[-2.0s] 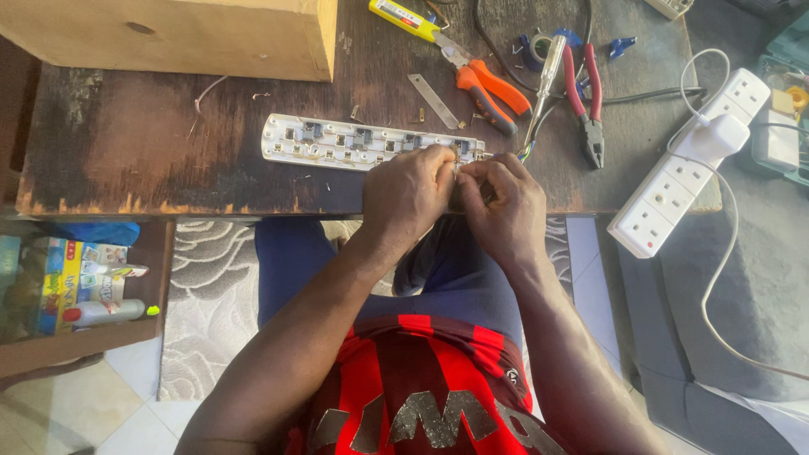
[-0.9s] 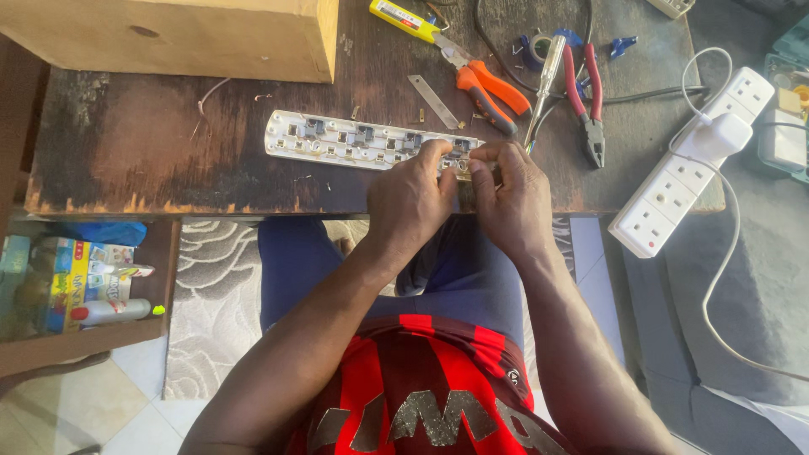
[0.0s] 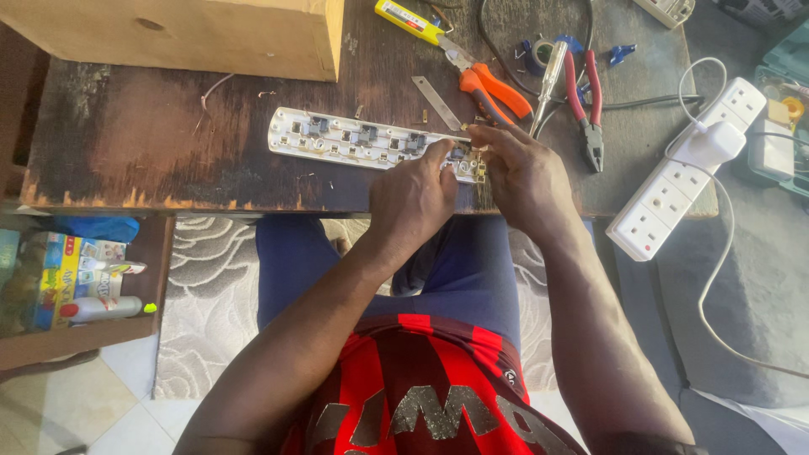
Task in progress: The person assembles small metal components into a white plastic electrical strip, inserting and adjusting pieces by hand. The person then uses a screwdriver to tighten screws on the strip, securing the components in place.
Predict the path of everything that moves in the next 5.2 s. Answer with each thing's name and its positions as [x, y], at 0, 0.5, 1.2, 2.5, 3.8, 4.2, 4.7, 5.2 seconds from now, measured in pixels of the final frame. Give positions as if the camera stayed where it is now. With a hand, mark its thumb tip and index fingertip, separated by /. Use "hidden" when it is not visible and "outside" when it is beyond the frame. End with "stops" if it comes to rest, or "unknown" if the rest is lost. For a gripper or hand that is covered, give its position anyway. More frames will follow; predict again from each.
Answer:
left hand: [450, 172]/[445, 140] [450, 173]/[446, 142] [450, 171]/[445, 149] [456, 151]/[447, 153] [452, 157]/[439, 160] [451, 157]/[438, 162] [448, 159]/[442, 157] [447, 160]/[448, 154]
right hand: [488, 155]/[474, 128] [471, 147]/[460, 121] [463, 147]/[462, 140] [479, 149]/[469, 131] [468, 153]/[470, 144] [466, 155]/[467, 145] [469, 156]/[469, 144] [468, 153]/[473, 139]

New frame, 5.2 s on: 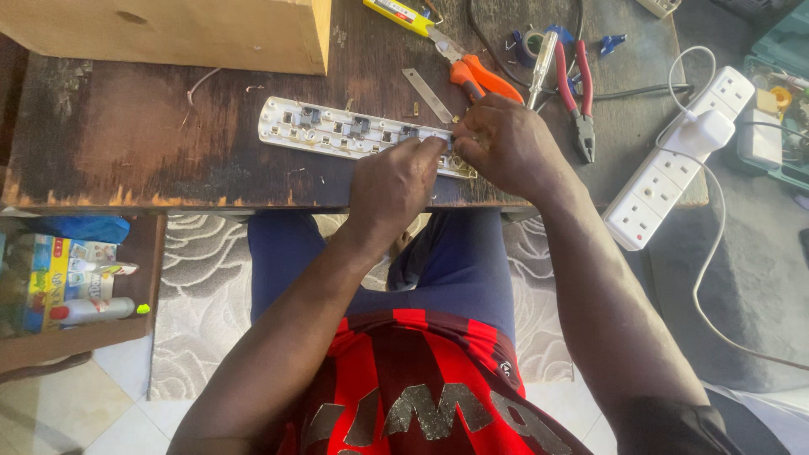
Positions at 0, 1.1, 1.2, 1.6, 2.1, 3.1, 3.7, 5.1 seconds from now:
left hand: [439, 153]/[440, 147] [434, 167]/[443, 154] [434, 168]/[441, 156] [430, 176]/[437, 164] [429, 174]/[436, 161] [423, 169]/[434, 158] [423, 164]/[435, 156] [425, 171]/[436, 163]
right hand: [460, 146]/[465, 132] [458, 150]/[462, 144] [456, 151]/[461, 141] [455, 155]/[462, 144] [456, 153]/[460, 140] [468, 157]/[453, 146] [462, 163]/[450, 149] [456, 154]/[451, 146]

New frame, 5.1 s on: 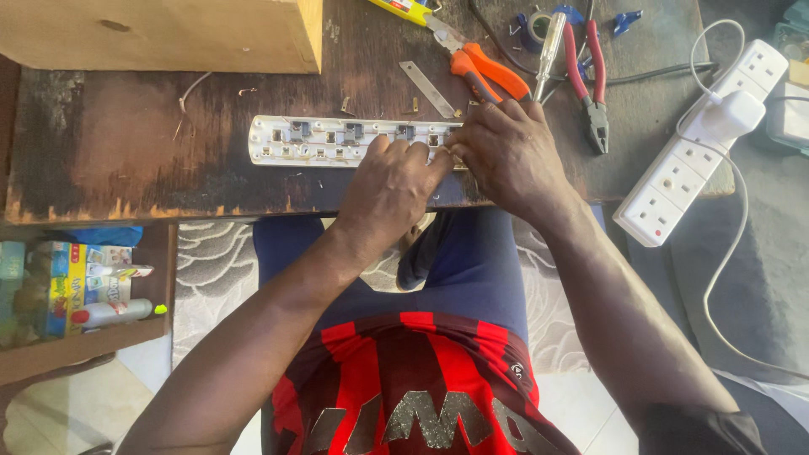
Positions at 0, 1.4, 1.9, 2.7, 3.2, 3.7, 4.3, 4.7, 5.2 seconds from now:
right hand: [459, 153]/[453, 144] [463, 146]/[457, 124] [457, 145]/[455, 104] [458, 152]/[455, 130] [457, 154]/[455, 130] [459, 142]/[459, 129] [461, 144]/[459, 130] [461, 133]/[465, 117] [456, 132]/[453, 124]

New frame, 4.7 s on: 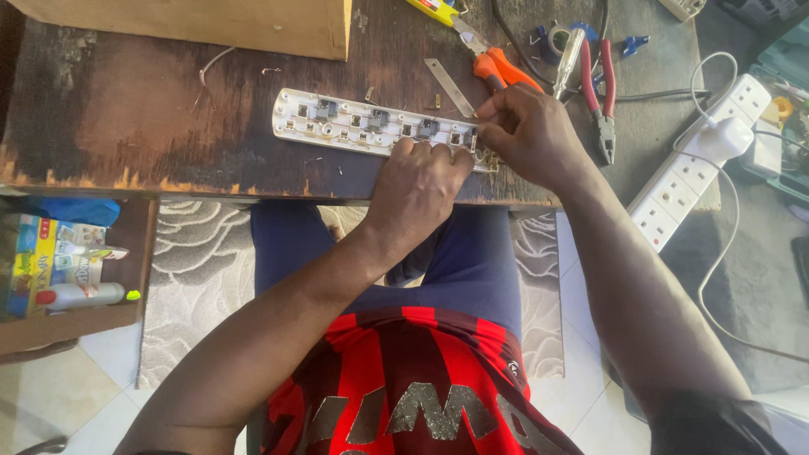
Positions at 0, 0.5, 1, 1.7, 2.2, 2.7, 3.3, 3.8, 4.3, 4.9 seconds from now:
opened white power strip with metal contacts: [384, 131] [387, 130] [386, 131] [394, 133] [393, 131] [401, 117] [399, 76] [417, 92] [426, 115] [432, 129]
clear-handled tester screwdriver: [562, 73] [562, 73] [562, 73] [562, 81] [579, 88] [610, 93] [514, 139] [471, 192] [467, 194] [462, 192]
left hand: [448, 167]/[459, 158] [452, 168]/[459, 166] [449, 166]/[457, 161] [453, 170]/[468, 152] [451, 175]/[467, 152] [461, 172]/[474, 146] [459, 125]/[458, 119] [481, 97]/[483, 91] [488, 128]/[489, 113] [482, 141]/[482, 119]
right hand: [484, 132]/[489, 116] [480, 131]/[477, 123] [480, 121]/[488, 124] [554, 77]/[583, 68] [602, 105]/[569, 79] [619, 95]/[586, 91] [518, 166]/[535, 140] [478, 183]/[459, 188] [481, 169]/[459, 176] [482, 154]/[468, 171]

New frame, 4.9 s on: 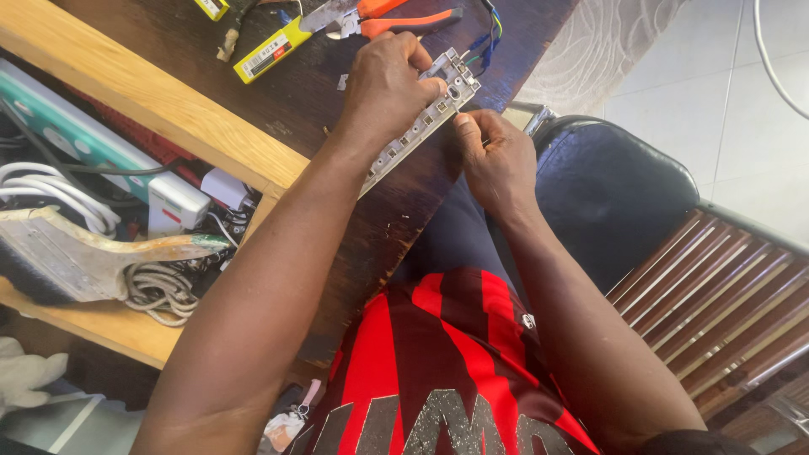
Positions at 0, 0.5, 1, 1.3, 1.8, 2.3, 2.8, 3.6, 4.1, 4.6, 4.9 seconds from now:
clear-handled tester screwdriver: [478, 147] [475, 147] [474, 144] [476, 142] [476, 144] [481, 143] [518, 136] [529, 119] [513, 137] [494, 144] [504, 149]
left hand: [443, 85]/[421, 67] [440, 89]/[418, 69] [434, 86]/[419, 68] [431, 82]/[420, 64] [441, 91]/[418, 69] [429, 67]/[423, 52] [441, 83]/[423, 60] [431, 72]/[419, 52] [438, 87]/[419, 59] [436, 92]/[420, 71] [433, 85]/[420, 64]
right hand: [461, 116]/[462, 121] [456, 110]/[454, 125] [456, 108]/[453, 127] [453, 106]/[456, 126] [452, 103]/[458, 121] [455, 104]/[459, 116] [453, 103]/[476, 106] [450, 97]/[474, 94] [456, 119]/[474, 114] [457, 112]/[474, 113] [456, 117]/[467, 124]

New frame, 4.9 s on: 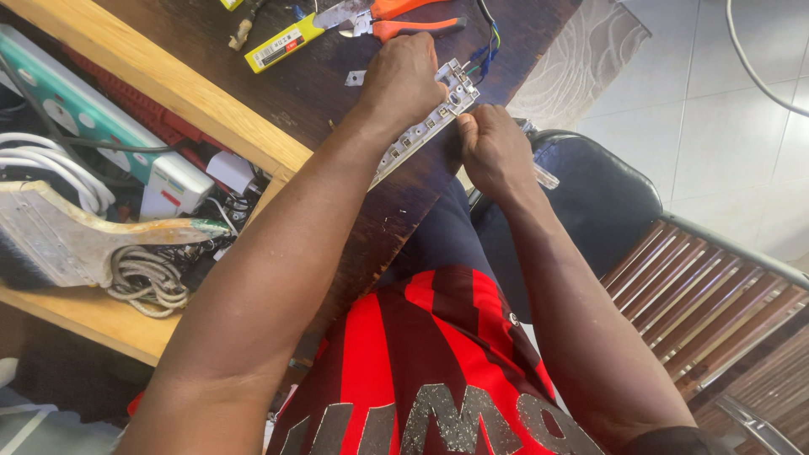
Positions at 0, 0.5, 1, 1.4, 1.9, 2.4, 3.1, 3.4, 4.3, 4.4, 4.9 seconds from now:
clear-handled tester screwdriver: [504, 147] [509, 142] [510, 140] [509, 148] [506, 152] [506, 149] [492, 124] stops
left hand: [439, 86]/[428, 66] [445, 88]/[428, 57] [443, 86]/[427, 55] [441, 87]/[429, 61] [442, 88]/[427, 60] [446, 94]/[426, 70] [441, 86]/[428, 74] [443, 87]/[430, 73] [434, 82]/[434, 80] [433, 82]/[432, 80] [429, 63]/[420, 62]
right hand: [462, 115]/[470, 123] [463, 114]/[469, 118] [461, 116]/[470, 119] [460, 121]/[467, 126] [457, 115]/[461, 121] [455, 117]/[460, 121] [456, 104]/[473, 114] stops

